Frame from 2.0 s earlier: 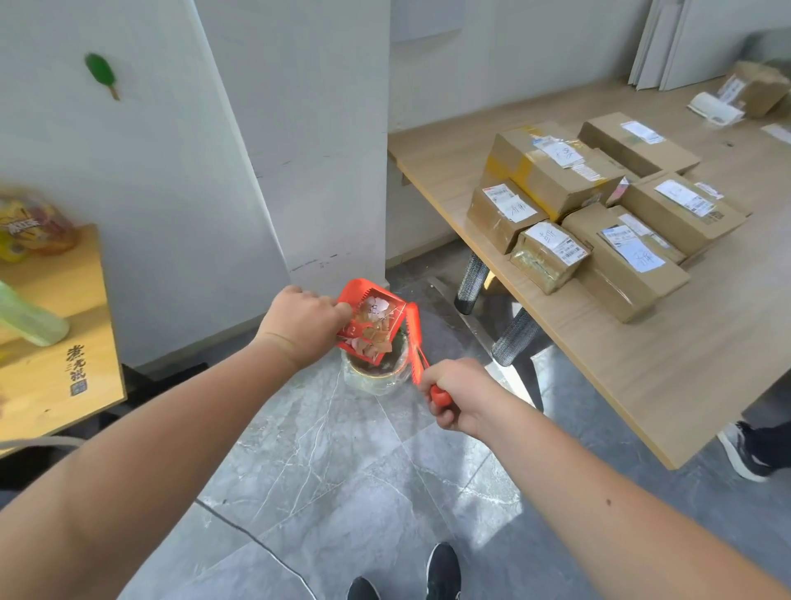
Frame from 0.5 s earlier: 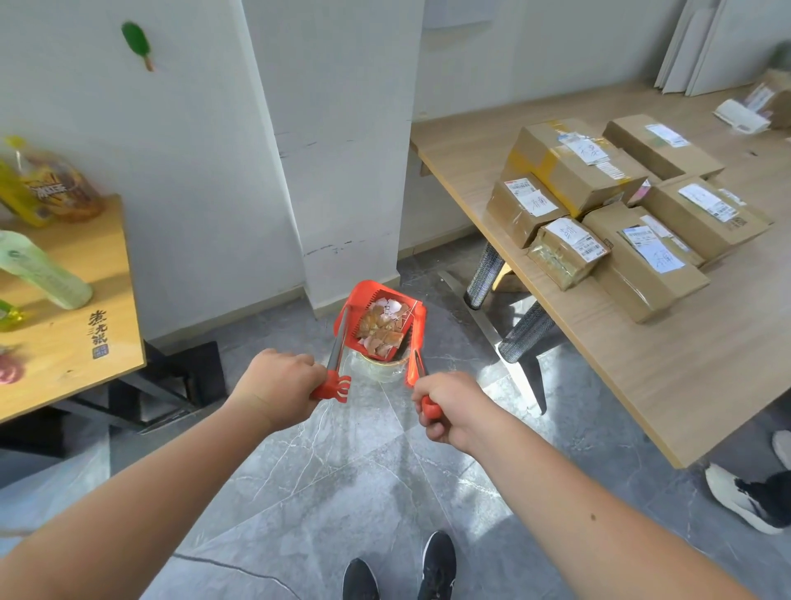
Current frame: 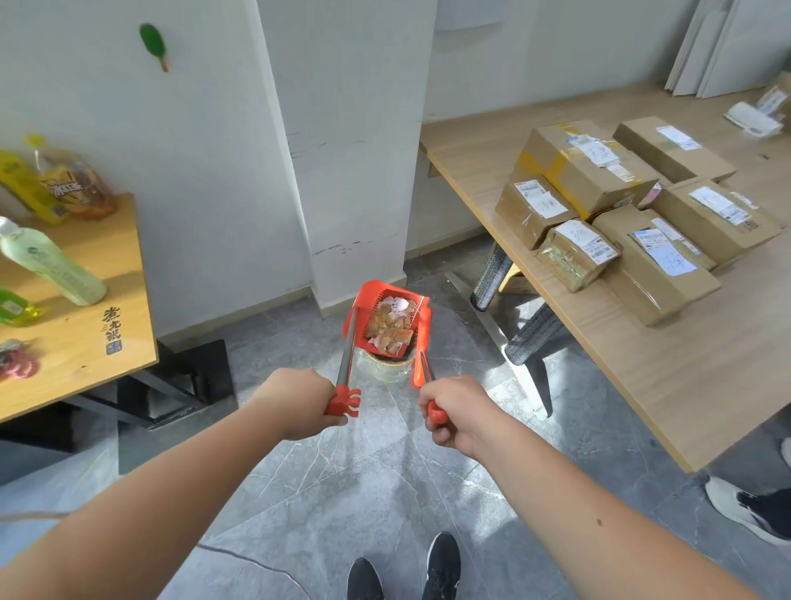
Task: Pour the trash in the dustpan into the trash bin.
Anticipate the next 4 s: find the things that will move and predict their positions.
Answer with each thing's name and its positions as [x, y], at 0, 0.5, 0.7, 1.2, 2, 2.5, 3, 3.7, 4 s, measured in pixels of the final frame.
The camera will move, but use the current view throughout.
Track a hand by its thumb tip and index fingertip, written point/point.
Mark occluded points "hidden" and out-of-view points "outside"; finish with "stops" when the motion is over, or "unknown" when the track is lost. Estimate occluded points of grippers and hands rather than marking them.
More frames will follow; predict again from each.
red long-handled dustpan: [383, 317] [371, 306] [370, 300] [369, 314] [362, 323] [363, 328] [364, 327] [391, 313] [389, 310]
red broom with metal handle: [425, 361] [421, 358] [418, 359] [422, 359] [426, 370] [425, 383] [425, 387] [438, 385] [439, 379]
pile of paper and cardboard scraps: [392, 324] [380, 315] [381, 308] [381, 331] [376, 341] [377, 355] [379, 357] [395, 344] [395, 344]
left hand: [345, 415]/[316, 410] [314, 393]/[304, 401] [314, 400]/[309, 407] [310, 416]/[309, 420] [308, 425]/[312, 428] [312, 437]/[315, 439] [321, 420]/[321, 425] [351, 406]/[342, 405] [343, 381]/[343, 387]
right hand: [423, 408]/[428, 396] [434, 404]/[439, 392] [432, 404]/[439, 391] [439, 398]/[445, 391] [449, 408]/[454, 400] [445, 422]/[450, 413] [445, 425]/[451, 417] [454, 430]/[461, 419] [459, 416]/[463, 406]

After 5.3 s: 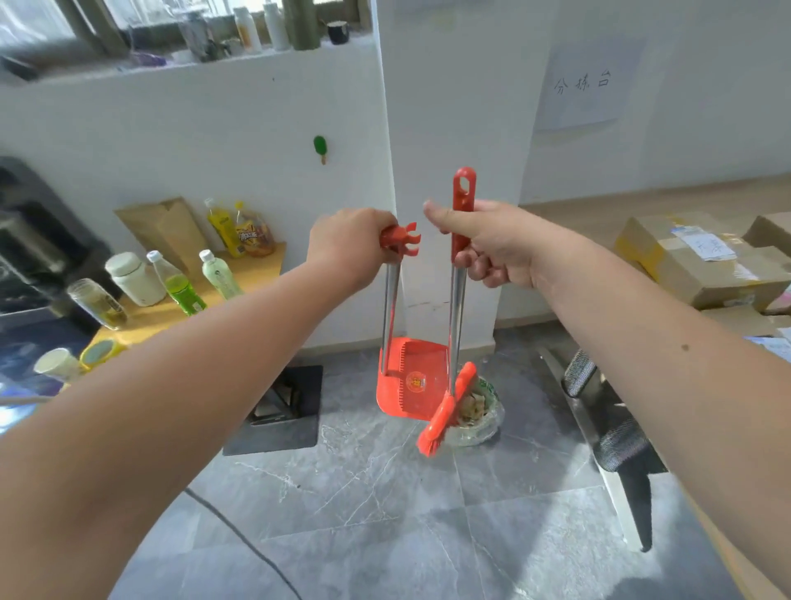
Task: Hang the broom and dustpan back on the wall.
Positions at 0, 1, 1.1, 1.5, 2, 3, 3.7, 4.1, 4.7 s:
red long-handled dustpan: [409, 376] [270, 323] [258, 311] [250, 273] [275, 244] [318, 241] [334, 254] stops
red broom with metal handle: [456, 328] [254, 231] [240, 221] [233, 196] [268, 188] [310, 203] [333, 220] stops
left hand: [399, 249]/[392, 241] [262, 193]/[220, 200] [258, 186]/[217, 195] [261, 178]/[221, 188] [286, 167]/[250, 178] [327, 197]/[301, 203] [338, 213]/[322, 216] stops
right hand: [426, 195]/[440, 233] [205, 63]/[219, 93] [190, 55]/[206, 85] [201, 64]/[214, 89] [245, 88]/[256, 108] [296, 151]/[304, 157] [321, 179]/[323, 181] stops

